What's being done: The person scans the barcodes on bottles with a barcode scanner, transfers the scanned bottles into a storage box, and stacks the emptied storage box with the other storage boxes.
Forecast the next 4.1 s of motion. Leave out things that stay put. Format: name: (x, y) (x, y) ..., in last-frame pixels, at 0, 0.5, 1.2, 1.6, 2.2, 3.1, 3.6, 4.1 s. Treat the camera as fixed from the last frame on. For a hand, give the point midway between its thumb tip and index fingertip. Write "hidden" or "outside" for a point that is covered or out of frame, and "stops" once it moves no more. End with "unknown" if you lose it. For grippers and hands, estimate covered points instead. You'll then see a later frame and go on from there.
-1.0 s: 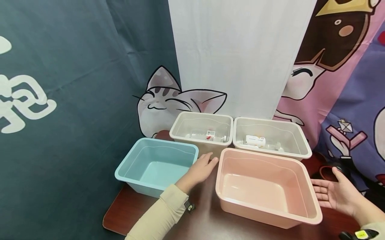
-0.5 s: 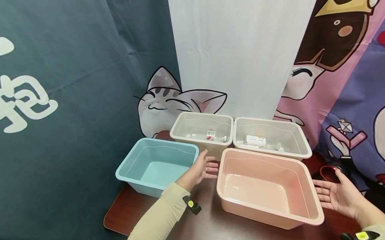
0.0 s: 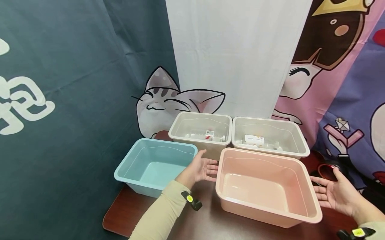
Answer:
pink plastic storage box: (266, 186) (264, 185) (263, 179) (260, 172) (254, 162) (239, 154) (226, 148) (209, 144)
left hand: (213, 158) (210, 156) (206, 145) (201, 137) (195, 127) (180, 112) (170, 106) (160, 102)
right hand: (324, 172) (321, 170) (320, 160) (318, 152) (317, 140) (306, 130) (289, 124) (267, 120)

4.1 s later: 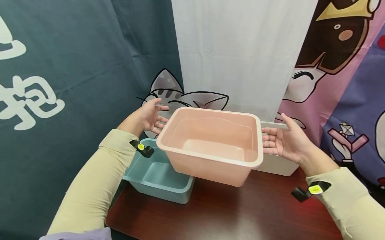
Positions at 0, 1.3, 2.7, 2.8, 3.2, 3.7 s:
pink plastic storage box: (211, 145) (178, 142) (160, 148) (160, 149) (158, 149) (157, 150)
left hand: (164, 103) (136, 101) (119, 114) stops
right hand: (269, 122) (224, 120) (200, 125) (199, 125) (196, 125) (193, 128)

